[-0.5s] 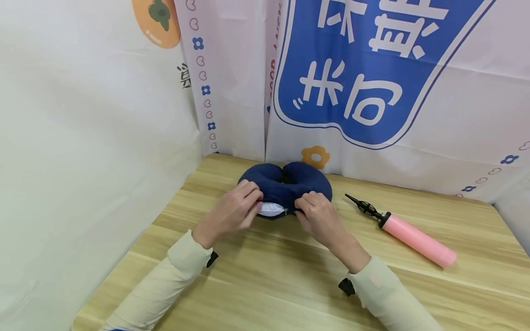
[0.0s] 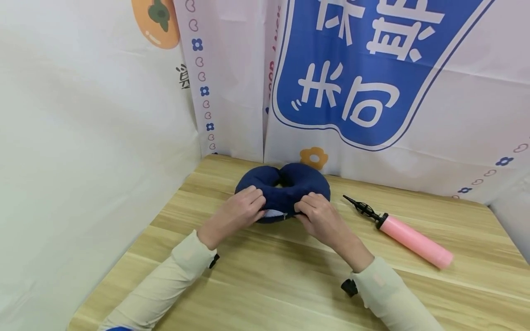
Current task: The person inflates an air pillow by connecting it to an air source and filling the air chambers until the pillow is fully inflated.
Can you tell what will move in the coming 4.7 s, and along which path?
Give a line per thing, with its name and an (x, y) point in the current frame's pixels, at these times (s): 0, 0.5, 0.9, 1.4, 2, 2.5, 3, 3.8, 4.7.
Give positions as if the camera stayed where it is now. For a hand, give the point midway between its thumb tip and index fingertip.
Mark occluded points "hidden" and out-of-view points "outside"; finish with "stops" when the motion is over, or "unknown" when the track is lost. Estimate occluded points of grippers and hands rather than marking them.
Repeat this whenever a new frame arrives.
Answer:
left hand: (257, 208) (256, 210) (265, 221) (263, 216) (258, 212) (261, 213) (258, 214) stops
right hand: (287, 213) (283, 214) (277, 212) (276, 211) (281, 209) (271, 209) (276, 214) (270, 212) (272, 211)

